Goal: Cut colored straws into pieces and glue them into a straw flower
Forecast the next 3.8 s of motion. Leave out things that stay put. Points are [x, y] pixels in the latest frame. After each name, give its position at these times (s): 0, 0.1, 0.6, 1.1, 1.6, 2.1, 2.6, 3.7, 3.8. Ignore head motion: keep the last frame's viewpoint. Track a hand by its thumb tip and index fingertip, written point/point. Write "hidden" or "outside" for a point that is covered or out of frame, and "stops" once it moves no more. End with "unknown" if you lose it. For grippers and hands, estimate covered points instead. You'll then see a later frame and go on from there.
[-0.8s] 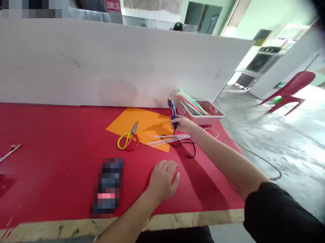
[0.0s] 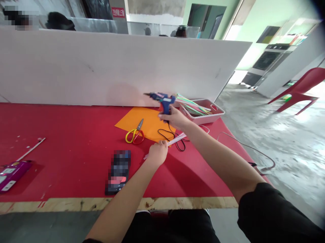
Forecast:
blue hot glue gun: [165, 101] [179, 94] [208, 104] [186, 140] [195, 129] [188, 136] stops
bunch of translucent glue sticks: [171, 142] [169, 145] [127, 121] [132, 125] [132, 127] [130, 125] [127, 126] stops
bundle of pastel fuzzy straws: [192, 107] [192, 107] [192, 107] [192, 107] [192, 107] [192, 107] [192, 107] [184, 78] [184, 83]
left hand: [167, 151]/[165, 145] [164, 151]/[162, 149] [124, 125]/[122, 127] [133, 129]/[131, 126] [133, 130]/[131, 126] [130, 129]/[128, 126] [127, 128]/[123, 120] [165, 180]/[167, 176] [164, 181]/[167, 177]
right hand: [159, 117]/[164, 110] [170, 112]/[174, 105] [207, 117]/[202, 115] [183, 149]/[184, 145] [193, 134]/[193, 132] [190, 140]/[192, 139] [188, 124]/[185, 124] [187, 86]/[188, 76] [186, 88]/[186, 77]

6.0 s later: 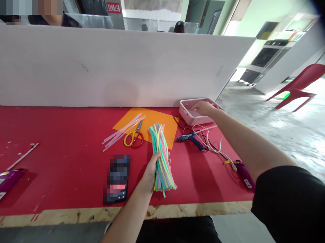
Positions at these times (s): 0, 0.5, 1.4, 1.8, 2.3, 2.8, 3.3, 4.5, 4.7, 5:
bundle of pastel fuzzy straws: hidden [160, 158] [169, 180] [166, 181] [169, 186] [158, 166] [145, 158] [107, 154] [115, 148] [130, 137]
right hand: [191, 111]/[191, 108] [188, 107]/[188, 105] [179, 145]/[177, 140] [174, 150]/[172, 150] [206, 132]/[204, 136] [189, 139]/[190, 140] [172, 168]/[169, 167] [212, 127]/[214, 124] [206, 128]/[206, 126] [154, 169]/[151, 145]

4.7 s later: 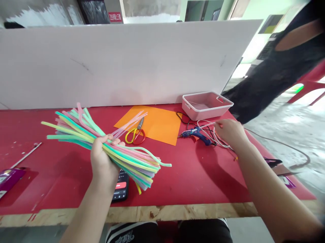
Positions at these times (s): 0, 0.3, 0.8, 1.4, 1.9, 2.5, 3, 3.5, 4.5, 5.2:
bunch of translucent glue sticks: [128, 124] [128, 124] [128, 124] [110, 137] [115, 124] [114, 132] stops
bundle of pastel fuzzy straws: [110, 138] [125, 124] [164, 95] [152, 101] [154, 106] stops
single light green fuzzy straw: hidden hidden hidden hidden hidden hidden [154, 119] [169, 155] [170, 155] [169, 147]
yellow and red scissors: [137, 132] [137, 132] [137, 132] [137, 132] [123, 128] [122, 131] stops
right hand: [211, 119]/[211, 119] [154, 161]/[151, 138] [162, 116]/[163, 111] [159, 108]/[160, 104] [161, 109]/[161, 104] [159, 112]/[159, 108] [161, 118]/[159, 118] [181, 151]/[176, 153] [174, 154]/[170, 155] [188, 138]/[185, 139]

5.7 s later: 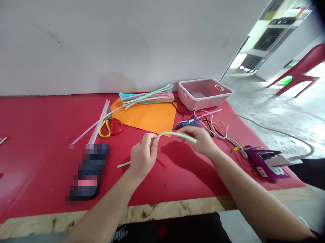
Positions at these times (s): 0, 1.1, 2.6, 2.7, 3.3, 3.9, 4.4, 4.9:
single light green fuzzy straw: [159, 136] [182, 129] [162, 124] [165, 125] [178, 139] [163, 127] [163, 131] [160, 131]
black smartphone: [90, 171] [90, 171] [90, 171] [90, 171] [90, 171] [90, 171] [92, 168] [101, 173]
left hand: [156, 140]/[155, 141] [166, 147]/[164, 151] [168, 151]/[166, 151] [167, 147]/[165, 149] [166, 150]/[167, 149] [140, 134]/[139, 131] [108, 159]/[70, 148] unknown
right hand: [180, 133]/[179, 134] [192, 120]/[197, 123] [173, 145]/[168, 146] [172, 145]/[167, 144] [181, 132]/[180, 120] [189, 129]/[184, 131] [188, 129]/[184, 132] [187, 130]/[182, 135]

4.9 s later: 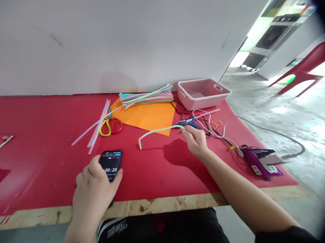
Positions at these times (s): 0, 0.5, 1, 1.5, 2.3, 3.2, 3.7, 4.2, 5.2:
single light green fuzzy straw: [158, 130] [158, 130] [151, 149] [149, 151] [144, 139] [149, 133] [148, 140] [209, 160] [163, 182]
black smartphone: [101, 169] [109, 174] [117, 184] [119, 191] [114, 198] [117, 193] stops
yellow and red scissors: [110, 123] [110, 123] [110, 123] [110, 123] [110, 123] [109, 118] [126, 118] [166, 121] [159, 132]
right hand: [184, 130]/[179, 134] [184, 130]/[179, 135] [169, 142]/[162, 140] [166, 144]/[162, 145] [168, 140]/[166, 140] [172, 135]/[174, 135] [180, 127]/[178, 128] [169, 135]/[171, 132] [164, 138]/[164, 138]

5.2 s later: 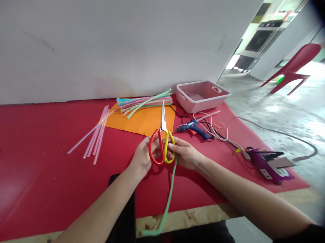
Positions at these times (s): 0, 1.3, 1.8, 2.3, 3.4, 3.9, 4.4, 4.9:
single light green fuzzy straw: [170, 196] [144, 205] [120, 203] [116, 192] [114, 197] stops
yellow and red scissors: [162, 139] [157, 146] [184, 139] [187, 153] [193, 163] [191, 164] stops
left hand: [163, 141]/[162, 140] [153, 138]/[152, 140] [155, 140]/[154, 140] [151, 145]/[150, 138] [154, 152]/[157, 143] [155, 153]/[158, 148] stops
right hand: [168, 145]/[167, 145] [168, 150]/[163, 154] [176, 149]/[183, 146] [185, 163]/[193, 157] [189, 175]/[203, 169] [189, 176]/[202, 171] stops

